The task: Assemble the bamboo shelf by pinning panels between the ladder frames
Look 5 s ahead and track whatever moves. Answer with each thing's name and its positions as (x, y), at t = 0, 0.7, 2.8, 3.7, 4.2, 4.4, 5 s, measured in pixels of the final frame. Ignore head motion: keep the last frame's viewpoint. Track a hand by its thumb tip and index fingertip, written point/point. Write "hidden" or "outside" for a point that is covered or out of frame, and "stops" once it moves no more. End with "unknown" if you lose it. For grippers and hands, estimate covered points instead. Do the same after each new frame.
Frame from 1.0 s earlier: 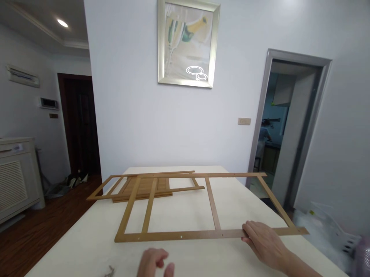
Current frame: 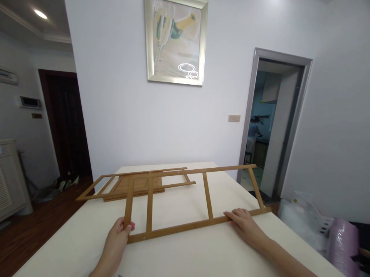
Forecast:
bamboo ladder frame: (197, 200) (194, 197) (218, 236) (207, 229) stops
bamboo ladder frame: (140, 182) (140, 182) (140, 182) (140, 182) (141, 178) (141, 178) (142, 170)
left hand: (133, 222)/(131, 219) (131, 219)/(129, 215) outside unknown
right hand: (230, 219)/(224, 215) (222, 212)/(216, 209) (264, 251)/(261, 251) (181, 192)/(180, 186) (164, 189)/(165, 185) (163, 189)/(165, 186) (167, 181)/(168, 179)

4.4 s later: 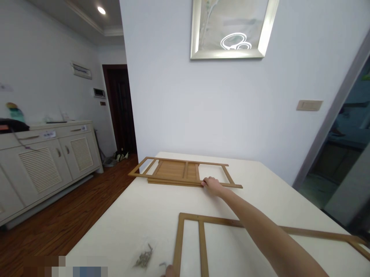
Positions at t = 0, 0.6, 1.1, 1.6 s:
bamboo ladder frame: (183, 171) (186, 163) (193, 159) (192, 165)
solid bamboo shelf panel: (176, 172) (177, 175) (176, 176) (179, 189)
right hand: (203, 186)/(204, 182) (208, 178)/(209, 176) (215, 176)/(216, 173) (212, 180)/(213, 177)

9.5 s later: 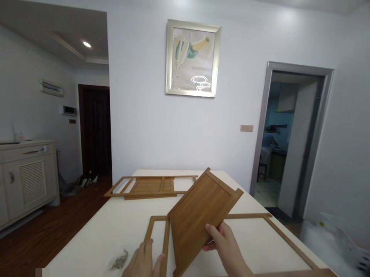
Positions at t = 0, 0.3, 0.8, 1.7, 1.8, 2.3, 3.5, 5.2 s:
solid bamboo shelf panel: (202, 215) (201, 212) (200, 215) (203, 236) (204, 237) (203, 241) (201, 245) (207, 245)
right hand: (205, 223)/(204, 225) (200, 220)/(200, 224) (201, 225)/(200, 228) (212, 250)/(214, 247) (213, 252)/(216, 249) (216, 257)/(213, 270) (236, 258)/(235, 253) (244, 243)/(244, 243)

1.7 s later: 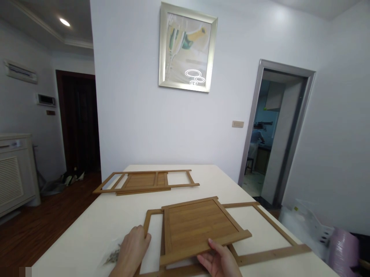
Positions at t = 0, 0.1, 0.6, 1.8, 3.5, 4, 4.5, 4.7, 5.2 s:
solid bamboo shelf panel: (198, 225) (199, 226) (198, 230) (196, 233) (200, 233) (202, 231) (205, 231) (205, 231) (203, 227)
small clear plastic bag: (112, 254) (112, 254) (112, 254) (112, 254) (112, 254) (112, 254) (112, 254) (116, 248) (136, 242)
bunch of metal screws: (113, 255) (113, 255) (113, 255) (113, 255) (113, 255) (113, 255) (113, 255) (119, 253) (135, 247)
right hand: (206, 237)/(208, 234) (207, 239)/(209, 236) (209, 243)/(206, 255) (227, 242)/(227, 238) (234, 229)/(234, 228) (234, 223)/(235, 226) (236, 227)/(236, 226) (235, 226)/(236, 223) (158, 233)/(155, 226)

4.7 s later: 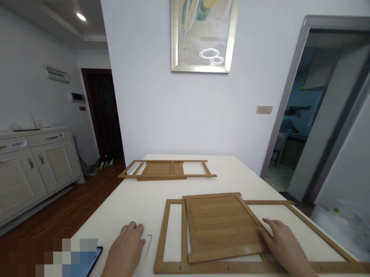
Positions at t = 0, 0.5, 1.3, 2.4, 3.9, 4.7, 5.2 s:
small clear plastic bag: (139, 228) (155, 226) (151, 225) (144, 225) (148, 225) (145, 224) (141, 221)
bunch of metal screws: (142, 233) (155, 230) hidden (142, 229) (145, 228) (139, 228) (141, 222)
left hand: (138, 236)/(142, 231) (150, 223)/(149, 226) (154, 222)/(154, 227) (141, 220)/(143, 214) (147, 224)/(146, 222) (139, 227)/(138, 219) (137, 218)/(134, 215)
right hand: (260, 224)/(260, 221) (175, 222)/(173, 214) (146, 228)/(151, 229) (150, 217)/(148, 219) (145, 221)/(147, 225) (148, 216)/(152, 219) (147, 211)/(146, 216)

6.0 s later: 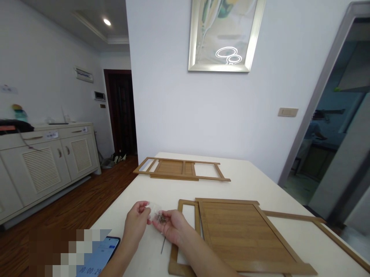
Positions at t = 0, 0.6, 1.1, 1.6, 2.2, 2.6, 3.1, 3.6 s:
small clear plastic bag: (154, 212) (152, 210) (150, 209) (144, 209) hidden hidden hidden hidden
bunch of metal screws: (161, 219) (168, 217) hidden hidden hidden hidden (149, 213) (148, 213)
left hand: (151, 208)/(149, 204) (148, 204)/(143, 199) (154, 214)/(158, 213) (146, 216)/(151, 214) (147, 220)/(153, 219) (146, 221)/(152, 224) (146, 221)/(153, 220) (146, 221)/(152, 220)

